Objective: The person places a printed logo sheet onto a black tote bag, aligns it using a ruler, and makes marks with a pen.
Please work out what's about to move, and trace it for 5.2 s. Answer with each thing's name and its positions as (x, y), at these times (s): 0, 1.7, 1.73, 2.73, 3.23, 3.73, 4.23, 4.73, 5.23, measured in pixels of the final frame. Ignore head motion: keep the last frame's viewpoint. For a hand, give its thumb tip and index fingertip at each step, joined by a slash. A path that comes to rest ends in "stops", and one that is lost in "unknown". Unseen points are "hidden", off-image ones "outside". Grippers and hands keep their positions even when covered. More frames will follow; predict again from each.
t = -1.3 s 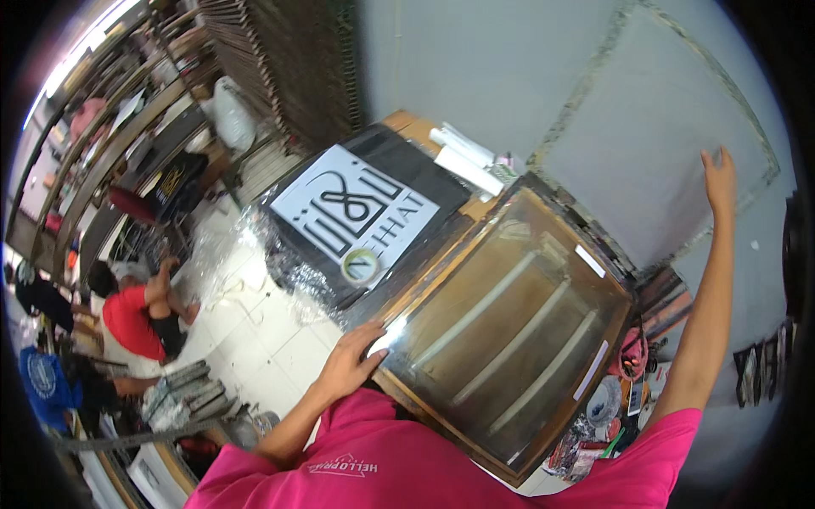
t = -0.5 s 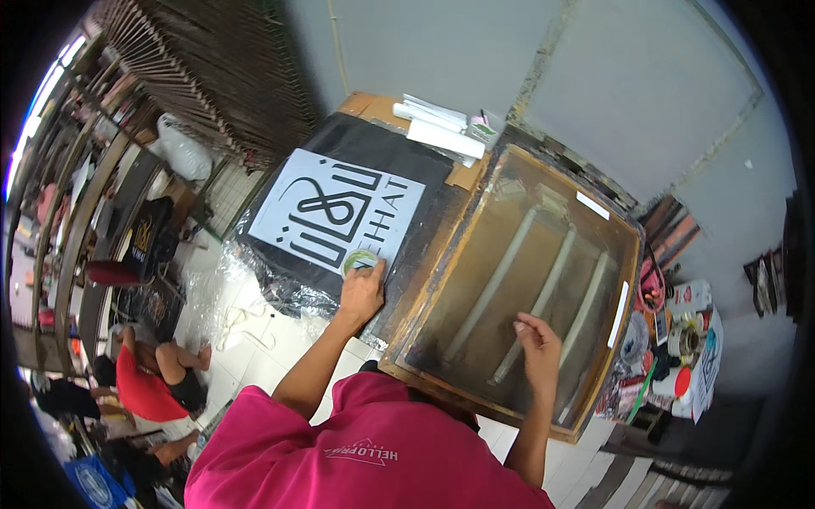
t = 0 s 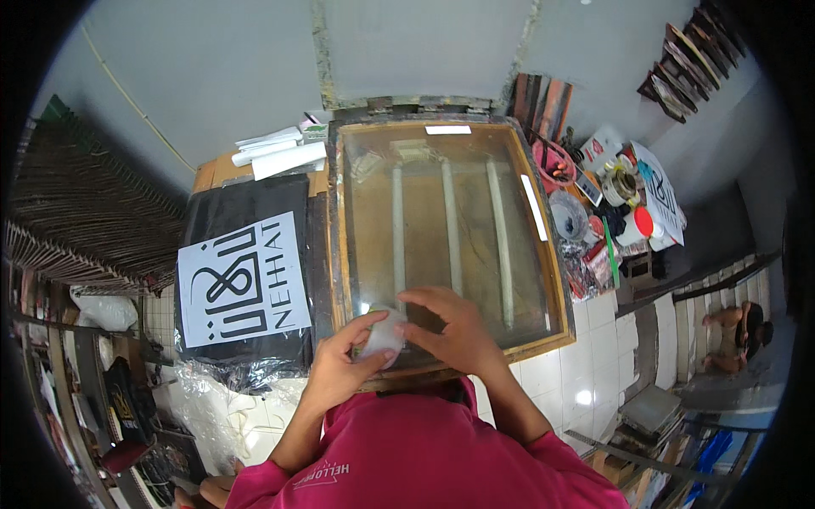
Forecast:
roll of clear tape: (381, 336) (570, 317) (571, 318) (553, 269) (549, 290) (552, 277) (555, 273) hidden hidden
left hand: (384, 355)/(382, 314) (552, 332)/(558, 309) (555, 333)/(559, 309) (515, 312)/(505, 285) (498, 311)/(487, 289) (497, 308)/(486, 287) (455, 309)/(439, 289) (311, 304)/(283, 293) (281, 297)/(278, 289)
right hand: (405, 324)/(405, 293) (586, 319)/(588, 313) (586, 319)/(588, 314) (571, 284)/(574, 278) (568, 292)/(568, 287) (569, 284)/(569, 282) (586, 286)/(590, 277) (575, 244)/(576, 235) (419, 268)/(410, 260)

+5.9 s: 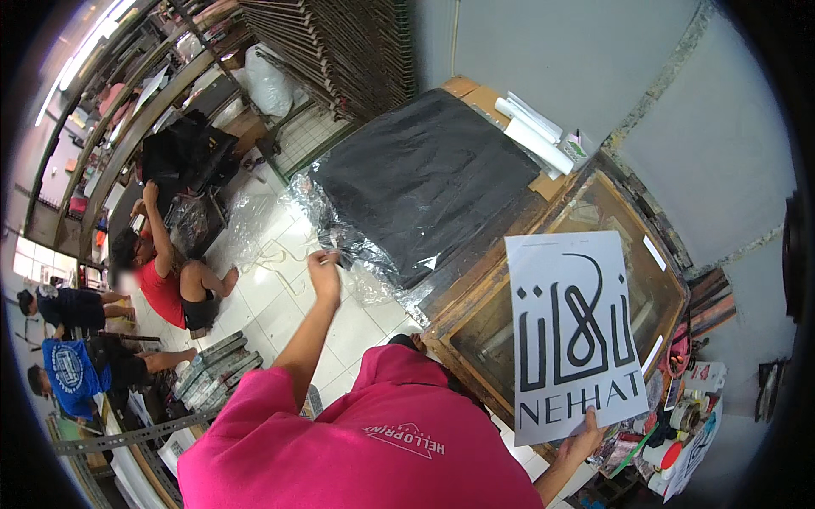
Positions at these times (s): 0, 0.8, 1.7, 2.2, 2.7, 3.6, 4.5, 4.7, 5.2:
printed NEHHAT logo sheet: (576, 333) (592, 342) (587, 344) (588, 346) (596, 362) (641, 493) outside (649, 495) (690, 458)
black tote bag: (414, 185) (414, 184) (422, 189) (405, 199) (244, 216) (630, 353) (616, 372) (606, 389) (600, 382)
left hand: (340, 251)/(339, 252) (353, 233)/(347, 231) (346, 239)/(341, 225) (309, 239)/(313, 239) (157, 211)/(171, 165) (530, 198)/(550, 135) (556, 336)/(585, 314) (548, 367)/(577, 359) (593, 316)/(610, 285)
right hand: (591, 408)/(602, 400) (599, 412)/(602, 404) (596, 414)/(602, 406) (597, 416)/(603, 409) (621, 434)/(624, 423) outside outside outside unknown

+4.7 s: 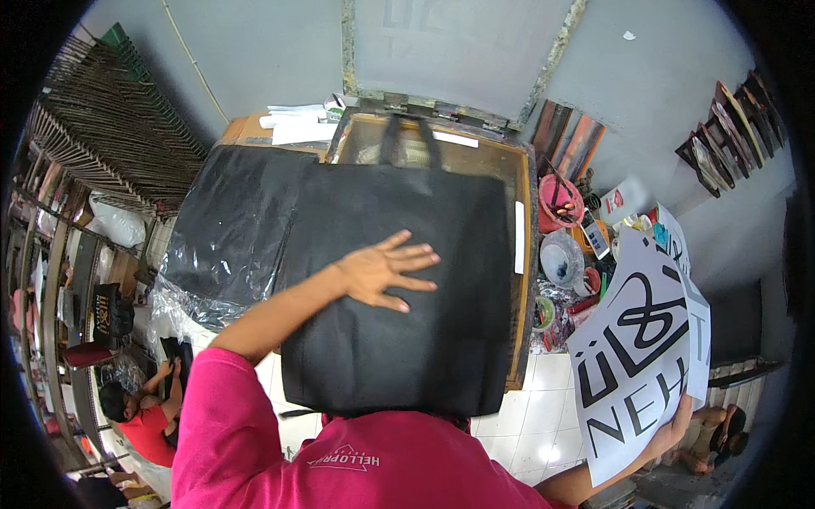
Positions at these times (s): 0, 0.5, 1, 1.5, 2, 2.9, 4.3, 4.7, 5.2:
printed NEHHAT logo sheet: (639, 346) (643, 281) (455, 259) (412, 270) (417, 273) (418, 237) (430, 224) (425, 227) (426, 229)
black tote bag: (397, 290) (410, 287) (388, 281) (388, 281) (416, 269) (423, 215) (422, 224) (421, 230) (422, 235)
left hand: (408, 305)/(434, 280) (426, 233)/(425, 196) (342, 249)/(394, 270) (343, 297)/(343, 288) (409, 131)/(395, 128) (415, 137)/(409, 116) (364, 253)/(352, 221) (357, 260)/(352, 233) (352, 262)/(347, 233)
right hand: (686, 404)/(685, 389) (709, 346)/(705, 325) (496, 352)/(502, 339) (485, 361)/(479, 358) (478, 370)/(476, 372) (482, 322)/(480, 330) (485, 315)/(483, 320) (480, 319)/(482, 319) (485, 320)/(493, 316)

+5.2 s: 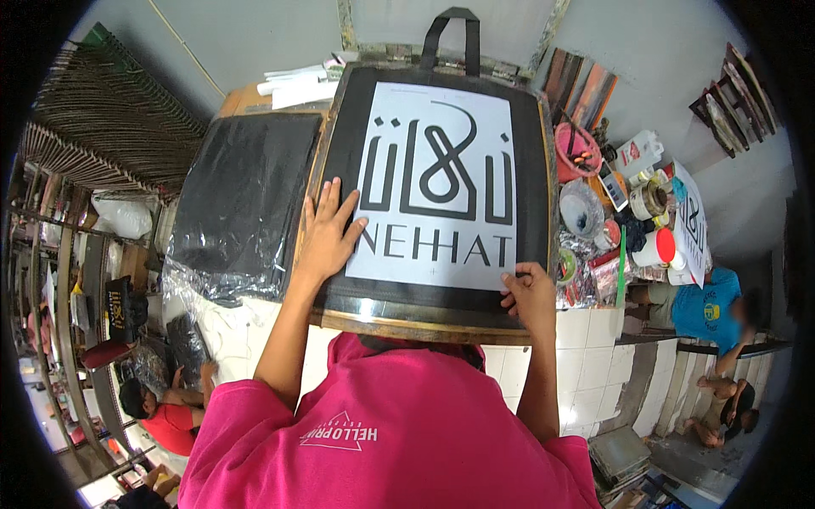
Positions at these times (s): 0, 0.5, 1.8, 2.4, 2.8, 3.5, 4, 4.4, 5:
left hand: (361, 223)/(353, 192) (352, 240)/(347, 206) (357, 261)/(345, 230) (353, 262)/(343, 233) (387, 210)/(372, 177) (458, 128)/(445, 100) (450, 118)/(436, 97) (439, 114)/(432, 99) (347, 115)/(334, 100)
right hand: (504, 275)/(512, 271) (497, 283)/(505, 278) (494, 290)/(509, 267) (493, 297)/(508, 274) (494, 297)/(511, 272) (492, 302)/(508, 277) (491, 300)/(509, 275) (492, 299)/(508, 275) (517, 295)/(524, 274)

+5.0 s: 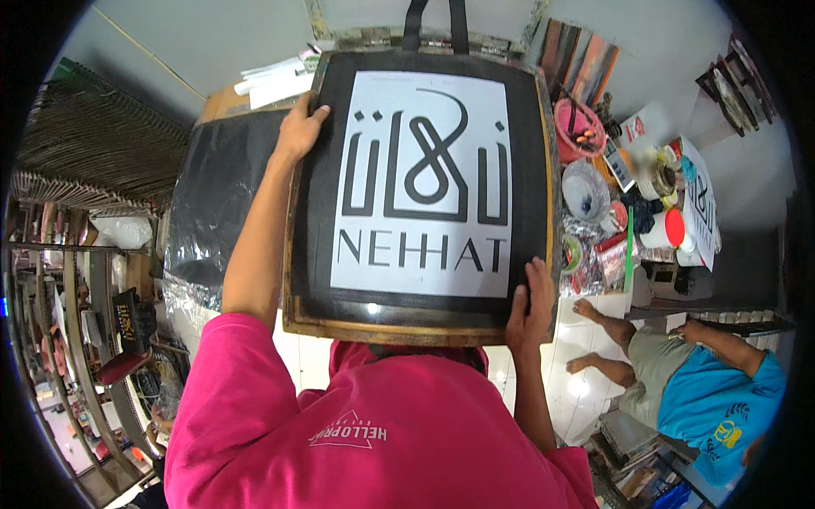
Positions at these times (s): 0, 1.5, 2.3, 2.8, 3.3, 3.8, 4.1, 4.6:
printed NEHHAT logo sheet: (425, 178) (366, 211) (367, 186) (380, 190) stops
black tote bag: (423, 182) (366, 217) (349, 192) (381, 197) stops
steel ruler: hidden hidden hidden hidden hidden (210, 79) (209, 50) (443, 150)
left hand: (334, 105)/(320, 89) (294, 292)/(284, 302) (234, 161)/(241, 160) (268, 107)/(271, 100) (256, 113)/(264, 105) (206, 82)/(201, 82) (216, 71)/(216, 84) (379, 203)/(400, 202)
right hand: (523, 289)/(531, 267) (504, 208)/(501, 192) (483, 126)/(485, 111) (540, 273)/(549, 261) (538, 260)/(543, 253) (533, 259)/(540, 252) (527, 256)/(536, 249) (421, 150)/(420, 146)

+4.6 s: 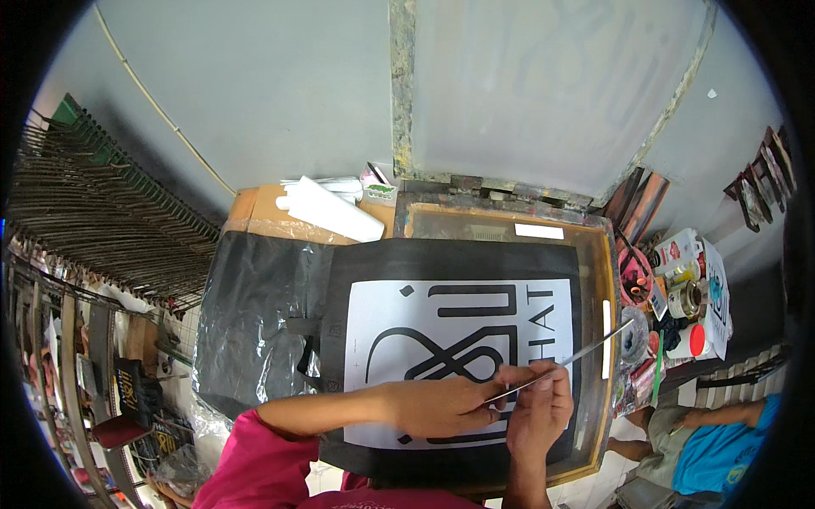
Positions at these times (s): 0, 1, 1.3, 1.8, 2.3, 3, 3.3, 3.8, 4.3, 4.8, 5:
printed NEHHAT logo sheet: (452, 356) (452, 356) (452, 356) (451, 350) (454, 357) (458, 371) (466, 381) (473, 388) stops
black tote bag: (448, 352) (448, 352) (448, 352) (442, 349) (446, 359) (451, 372) (460, 382) (470, 389) stops
steel ruler: (554, 368) (558, 456) (596, 428) (616, 403) (628, 395) (631, 374) (631, 367) (619, 346) (616, 346) (616, 345) (611, 339)
black pen: (376, 173) (358, 158) (358, 313) hidden hidden hidden hidden (527, 469) (541, 451) (557, 441) (596, 398)
left hand: (490, 415)/(497, 398) (343, 146)/(345, 153) (339, 260)/(343, 272) (491, 479)/(504, 458) (501, 481)/(514, 457) (491, 497)/(503, 474) (501, 500)/(505, 476) (529, 472)/(533, 453) (543, 452)/(546, 435) (575, 438)/(573, 423) (603, 403)/(596, 387)
right hand: (546, 384)/(535, 364) (578, 441)/(574, 438) (601, 428)/(598, 426) (622, 399)/(615, 403) (633, 397)/(627, 404) (633, 374)/(632, 378) (618, 359)/(625, 357) (603, 340)/(614, 335) stops

